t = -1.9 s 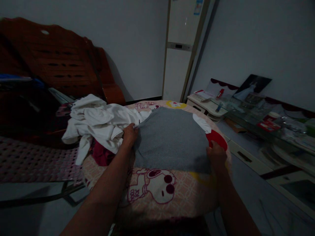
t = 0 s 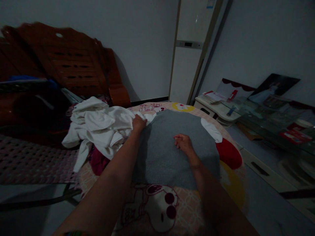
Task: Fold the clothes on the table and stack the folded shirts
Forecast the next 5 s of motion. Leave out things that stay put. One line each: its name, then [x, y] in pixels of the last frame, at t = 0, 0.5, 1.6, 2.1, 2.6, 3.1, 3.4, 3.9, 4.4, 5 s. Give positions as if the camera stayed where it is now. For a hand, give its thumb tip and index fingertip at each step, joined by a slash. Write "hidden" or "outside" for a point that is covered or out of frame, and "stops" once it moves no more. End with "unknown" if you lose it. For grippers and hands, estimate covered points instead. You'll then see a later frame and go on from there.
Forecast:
gray shirt with white sleeves: [176, 147] [177, 147] [181, 148] [181, 148] [182, 147] stops
right hand: [175, 138]/[173, 139] [175, 138]/[173, 138] [182, 129]/[182, 126] [183, 126]/[184, 124] [175, 116]/[174, 113] [167, 112]/[168, 113] [166, 112]/[166, 112] [162, 111]/[161, 109] [185, 121]/[184, 121] [180, 129]/[177, 128]

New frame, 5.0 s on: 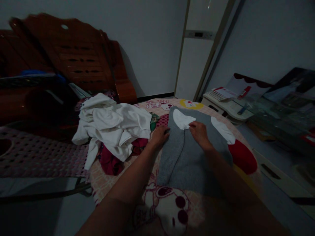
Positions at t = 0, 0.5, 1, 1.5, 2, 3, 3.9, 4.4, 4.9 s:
left hand: [168, 134]/[170, 129] [168, 134]/[169, 128] [167, 133]/[169, 128] [167, 132]/[170, 129] [182, 142]/[184, 132] stops
right hand: [190, 128]/[186, 127] [175, 167]/[170, 171] [178, 166]/[175, 170] [175, 166]/[173, 169] [183, 156]/[180, 158] unknown

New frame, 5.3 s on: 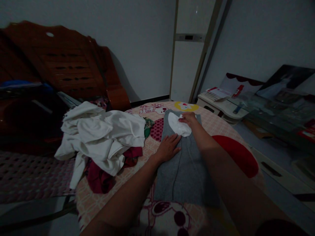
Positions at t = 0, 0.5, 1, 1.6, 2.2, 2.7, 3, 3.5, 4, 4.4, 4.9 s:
right hand: [181, 115]/[182, 112] [179, 114]/[179, 112] [186, 138]/[185, 137] [188, 129]/[183, 128] [182, 118]/[178, 116] [194, 118]/[192, 119] [186, 120]/[183, 121] [187, 126]/[184, 128] [188, 132]/[183, 131] [196, 131]/[194, 132] [194, 129]/[192, 130]

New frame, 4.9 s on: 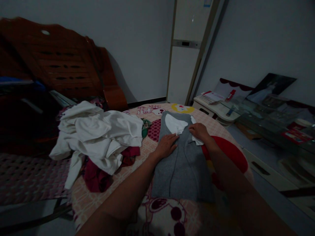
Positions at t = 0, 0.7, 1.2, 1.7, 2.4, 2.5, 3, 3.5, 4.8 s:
left hand: [177, 146]/[179, 137] [176, 146]/[179, 137] [177, 146]/[177, 133] [178, 146]/[180, 138] [178, 146]/[180, 139] [178, 146]/[180, 139] [178, 146]/[181, 141] [178, 146]/[182, 139] [184, 154]/[188, 148]
right hand: [190, 130]/[188, 131] [180, 135]/[178, 133] [182, 137]/[180, 138] [183, 136]/[182, 138] [187, 122]/[185, 122] [187, 121]/[185, 122] [182, 123]/[181, 121] [204, 127]/[200, 126] [196, 125]/[195, 125]

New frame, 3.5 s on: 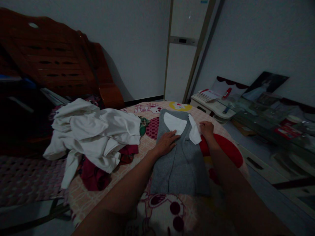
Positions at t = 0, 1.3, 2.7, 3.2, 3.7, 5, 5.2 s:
left hand: [176, 144]/[180, 137] [182, 151]/[186, 145] [182, 151]/[186, 145] [182, 151]/[186, 145] [182, 148]/[185, 146] [182, 145]/[181, 148] [177, 139]/[180, 135]
right hand: [201, 125]/[198, 123] [194, 123]/[193, 123] [187, 126]/[188, 125] [188, 124]/[188, 124] [175, 117]/[178, 115] [175, 128]/[175, 129] [179, 127]/[178, 126]

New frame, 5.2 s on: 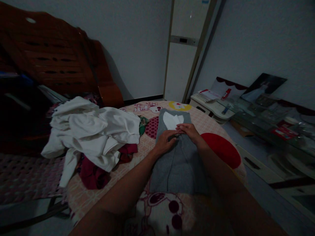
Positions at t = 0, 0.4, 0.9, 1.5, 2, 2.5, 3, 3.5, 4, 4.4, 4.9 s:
gray shirt with white sleeves: [178, 146] [177, 146] [177, 146] [177, 146] [178, 149] [178, 147] [178, 133] [176, 129] [176, 130] [176, 129] [174, 144]
left hand: [176, 139]/[179, 135] [169, 139]/[174, 135] [174, 142]/[181, 136] [177, 146]/[182, 141] [170, 177]/[167, 174] [163, 179]/[169, 176] [162, 126]/[168, 124] [163, 121]/[166, 118] [170, 137]/[171, 128] [164, 145]/[171, 138] [160, 167]/[167, 171]
right hand: [178, 127]/[177, 126] [179, 146]/[184, 148] [179, 146]/[179, 149] [185, 160]/[187, 162] [195, 187]/[194, 182] [200, 184]/[190, 180] [197, 131]/[190, 126] [190, 126]/[185, 123] [184, 136]/[181, 133] [186, 146]/[180, 143] [191, 162]/[185, 164]

